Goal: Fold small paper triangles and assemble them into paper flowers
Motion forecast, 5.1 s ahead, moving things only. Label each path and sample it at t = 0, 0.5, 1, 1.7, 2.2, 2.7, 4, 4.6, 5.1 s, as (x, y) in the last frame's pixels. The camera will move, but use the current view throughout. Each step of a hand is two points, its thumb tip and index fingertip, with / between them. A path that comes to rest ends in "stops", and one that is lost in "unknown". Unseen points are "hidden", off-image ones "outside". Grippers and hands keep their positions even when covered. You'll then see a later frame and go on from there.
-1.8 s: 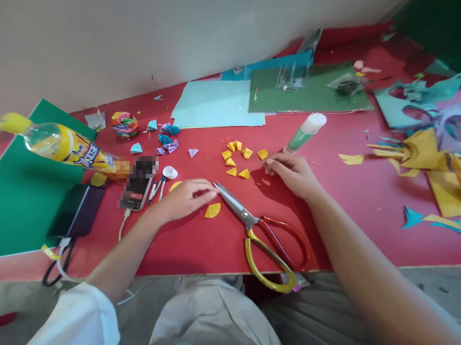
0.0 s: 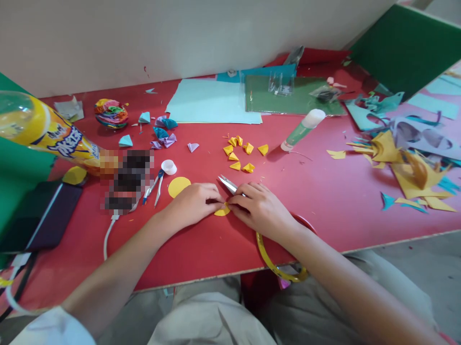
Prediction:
folded yellow paper petal: (223, 210) (224, 210) (223, 210) (226, 215) (227, 207) (230, 199) (234, 196) (230, 197) (240, 203)
left hand: (225, 204)/(226, 206) (224, 205)/(224, 210) (223, 208)/(218, 208) (224, 207)/(225, 205) (226, 202)/(230, 200) (227, 199)/(230, 198) (232, 196)/(236, 194) (233, 203)/(226, 205) (237, 209)/(232, 207)
right hand: (234, 205)/(230, 205) (237, 204)/(233, 206) (241, 207)/(236, 209) (232, 205)/(233, 206) (234, 199)/(233, 200) (237, 199)/(235, 202) (240, 195)/(237, 197) (237, 198)/(234, 203) (241, 198)/(235, 195)

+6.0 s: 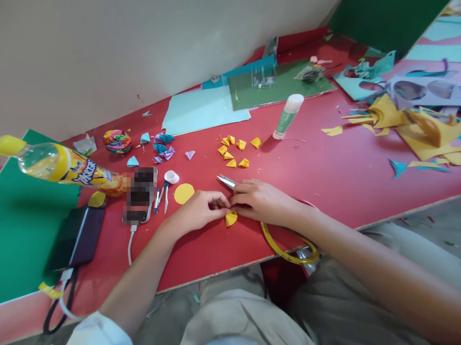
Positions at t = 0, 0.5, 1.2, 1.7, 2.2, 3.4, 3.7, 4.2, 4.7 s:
folded yellow paper petal: (230, 218) (231, 217) (231, 217) (231, 217) (232, 215) (220, 204) (220, 200) (223, 207) (224, 209)
left hand: (230, 210)/(229, 210) (232, 213)/(229, 213) (232, 213)/(230, 213) (230, 212)/(233, 215) (229, 216)/(232, 215) (213, 206)/(219, 203) (219, 209)/(224, 203) (217, 209)/(224, 204) (220, 212)/(226, 208)
right hand: (235, 206)/(234, 208) (236, 208)/(234, 209) (235, 208)/(233, 210) (236, 208)/(235, 209) (240, 208)/(246, 212) (226, 199)/(223, 201) (229, 198)/(225, 201) (229, 201)/(227, 203) (229, 204)/(227, 207)

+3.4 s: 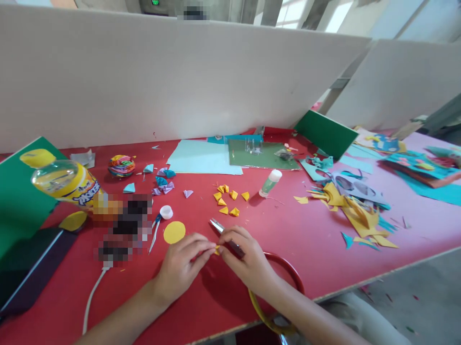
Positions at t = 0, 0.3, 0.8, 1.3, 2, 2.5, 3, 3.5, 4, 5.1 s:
folded yellow paper petal: (218, 250) (217, 246) (219, 253) (219, 256) (217, 251) (216, 252) (213, 247) (213, 274) (214, 275) (217, 270)
left hand: (211, 251)/(216, 248) (215, 255)/(220, 250) (213, 255)/(220, 250) (216, 259)/(221, 256) (217, 259)/(214, 260) (219, 258)/(212, 247) (217, 253)/(212, 235) (213, 265)/(213, 268) (209, 267)/(211, 268) (211, 271)/(207, 277)
right hand: (223, 246)/(221, 248) (226, 245)/(221, 248) (226, 249)/(223, 250) (225, 252)/(222, 255) (223, 255)/(220, 256) (225, 256)/(218, 249) (223, 256)/(218, 252) (221, 261)/(216, 265) (222, 265)/(217, 268) (235, 260)/(232, 266)

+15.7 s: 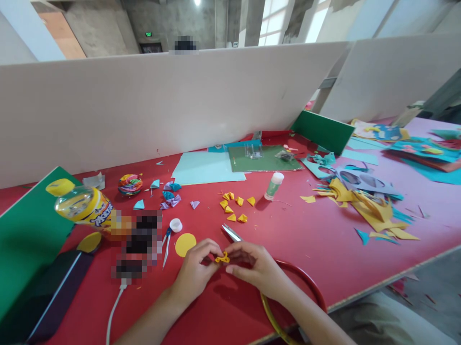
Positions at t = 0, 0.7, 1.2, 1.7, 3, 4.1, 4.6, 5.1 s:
folded yellow paper petal: (223, 259) (229, 260) (226, 252) (226, 255) (219, 213) stops
yellow paper circle: (185, 244) (185, 244) (185, 244) (185, 244) (191, 241) (222, 223) stops
left hand: (223, 258)/(223, 259) (226, 254)/(227, 255) (222, 253)/(224, 248) (222, 255)/(224, 251) (204, 239)/(198, 223) (228, 230)/(223, 218) (222, 226)/(218, 221) (226, 226)/(221, 224)
right hand: (228, 266)/(225, 254) (232, 256)/(229, 255) (237, 254)/(228, 253) (234, 257)/(233, 258) (244, 240)/(241, 225) (228, 236)/(226, 221) (226, 227)/(223, 219) (232, 224)/(228, 224)

